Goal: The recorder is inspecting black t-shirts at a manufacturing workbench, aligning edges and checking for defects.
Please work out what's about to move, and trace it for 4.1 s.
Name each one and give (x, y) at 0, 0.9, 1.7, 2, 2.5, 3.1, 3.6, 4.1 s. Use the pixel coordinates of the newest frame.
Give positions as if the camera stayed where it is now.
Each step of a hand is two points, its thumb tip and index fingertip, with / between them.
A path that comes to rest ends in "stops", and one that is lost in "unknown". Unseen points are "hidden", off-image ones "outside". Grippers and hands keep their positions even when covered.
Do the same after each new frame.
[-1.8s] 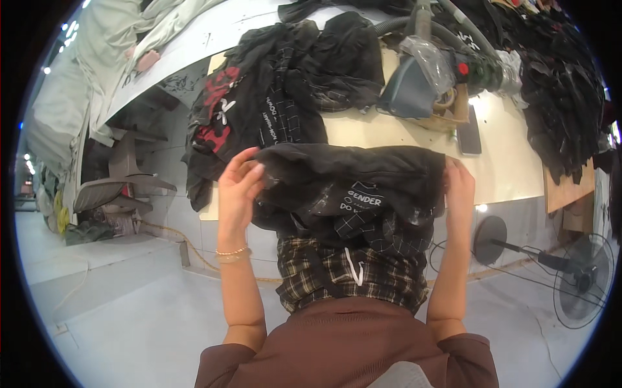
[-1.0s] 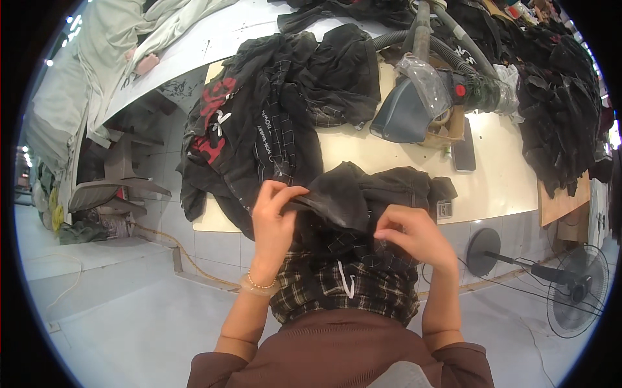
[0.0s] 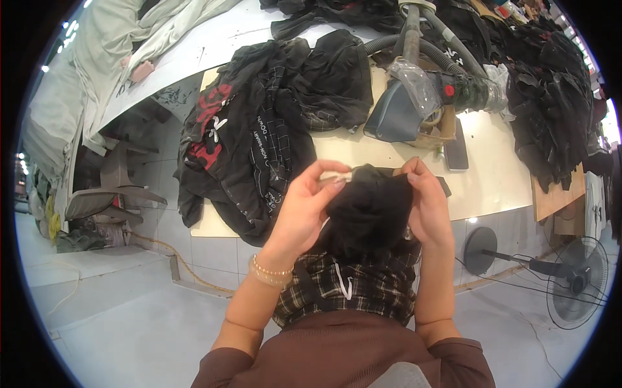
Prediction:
black t-shirt with grid and red print: (369, 209) (368, 204) (365, 203) (364, 204) (365, 204) (366, 212) (374, 213) (384, 213)
left hand: (340, 178)/(346, 170) (347, 164)/(346, 151) (352, 147)/(346, 139) (354, 149)/(349, 142) (358, 149)/(351, 143) (345, 173)/(342, 157) (362, 146)/(358, 139) (361, 158)/(359, 148)
right hand: (408, 175)/(404, 175) (376, 170)/(380, 155) (373, 151)/(387, 163) (372, 152)/(392, 175) (375, 154)/(393, 176) (389, 174)/(402, 166) (405, 175)/(417, 173) (415, 184)/(425, 181)

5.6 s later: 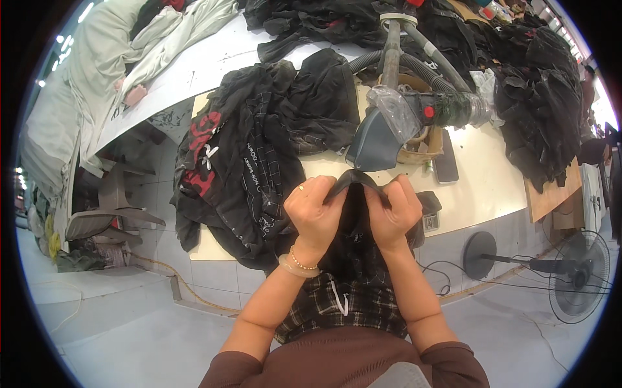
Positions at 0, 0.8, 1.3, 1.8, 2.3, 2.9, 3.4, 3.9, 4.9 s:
black t-shirt with grid and red print: (355, 231) (355, 229) (355, 233) (377, 230) (370, 234) (386, 248) (366, 239) (356, 240) (362, 232)
left hand: (341, 182)/(332, 187) (341, 176)/(331, 184) (342, 180)/(331, 187) (357, 235)/(355, 220) (336, 264)/(316, 248) (244, 250)/(242, 231) (320, 229)/(324, 219) (311, 208)/(306, 209) (351, 193)/(347, 180)
right hand: (365, 183)/(384, 199) (363, 182)/(380, 197) (364, 182)/(380, 197) (398, 186)/(410, 194) (398, 201)/(404, 208) (547, 227)/(535, 199) (350, 230)/(358, 224) (369, 203)/(358, 204) (372, 187)/(379, 183)

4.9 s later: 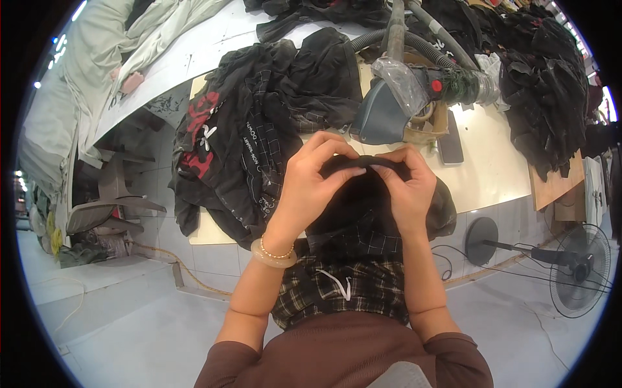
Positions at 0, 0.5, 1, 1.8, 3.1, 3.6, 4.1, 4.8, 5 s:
black t-shirt with grid and red print: (364, 211) (362, 209) (361, 208) (365, 209) (398, 255) (352, 249) (357, 239) (356, 228) (354, 224)
left hand: (353, 171)/(349, 157) (346, 153)/(343, 146) (343, 152)/(340, 145) (355, 157)/(347, 145) (213, 203)/(210, 187) (323, 197)/(331, 186) (326, 192)/(330, 193) (350, 176)/(345, 155) (348, 174)/(345, 150)
right hand: (374, 165)/(382, 161) (367, 156)/(371, 158) (365, 151)/(365, 154) (374, 158)/(379, 157) (591, 303)/(588, 294) (351, 228)/(358, 179) (390, 179)/(378, 170) (382, 160)/(368, 155) (378, 158)/(363, 148)

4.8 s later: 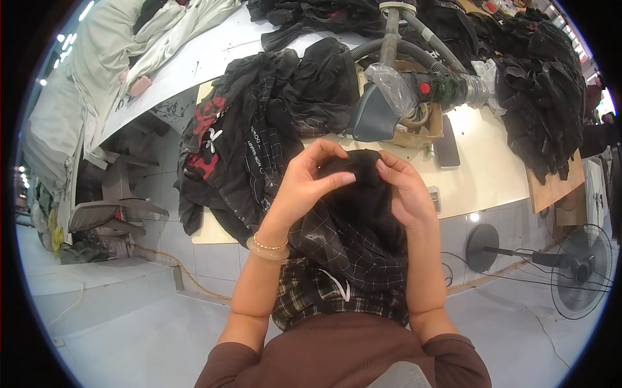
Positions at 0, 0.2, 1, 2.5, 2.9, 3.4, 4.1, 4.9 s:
left hand: (349, 175)/(344, 155) (346, 174)/(344, 151) (348, 157)/(345, 150) (343, 166)/(334, 158) (346, 155)/(336, 151) (348, 151)/(334, 147) (351, 182)/(333, 162) (351, 185)/(356, 178)
right hand: (379, 161)/(366, 156) (376, 159)/(361, 150) (365, 158)/(377, 159) (368, 166)/(384, 166) (368, 157)/(382, 164) (365, 155)/(381, 165) (371, 179)/(386, 167) (371, 180)/(372, 176)

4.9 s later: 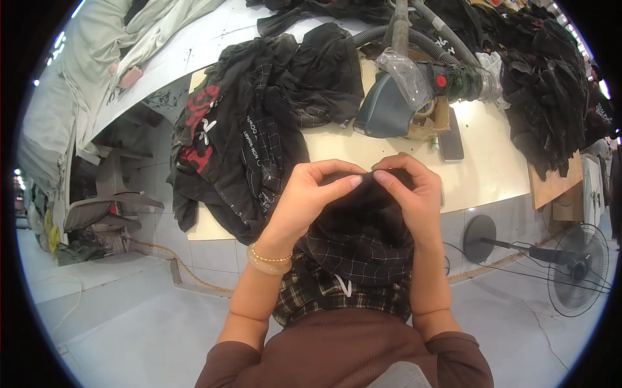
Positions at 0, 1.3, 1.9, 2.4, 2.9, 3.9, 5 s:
black t-shirt with grid and red print: (358, 231) (360, 231) (363, 224) (365, 218) (361, 219) (354, 227) hidden
left hand: (357, 181)/(361, 174) (359, 179)/(364, 181) (344, 156)/(340, 156) (347, 148)/(335, 151) (350, 144)/(338, 147) (335, 159)/(352, 167) (243, 171)/(230, 159)
right hand: (378, 176)/(379, 171) (395, 158)/(394, 163) (386, 165)/(397, 161) (375, 155)/(390, 161) (377, 156)/(391, 164) (384, 164)/(379, 179) unknown

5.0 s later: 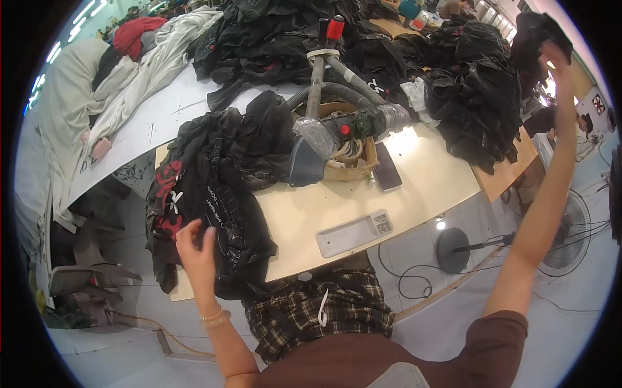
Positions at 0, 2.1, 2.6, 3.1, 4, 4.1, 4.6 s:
black t-shirt with red and white lettering: (209, 213) (318, 269) (296, 278) (283, 273) (279, 267) stops
left hand: (211, 233)/(199, 224) (205, 274)/(208, 268) (223, 261)/(223, 258) (322, 241)/(330, 238) (287, 255)/(284, 242) (264, 244)/(264, 234) (301, 243)/(298, 233)
right hand: (542, 63)/(541, 52) (422, 219)/(407, 216) (371, 246)/(377, 250) (329, 240)/(330, 234) (335, 222)/(339, 229) (369, 212)/(372, 224) (313, 234)/(317, 231)

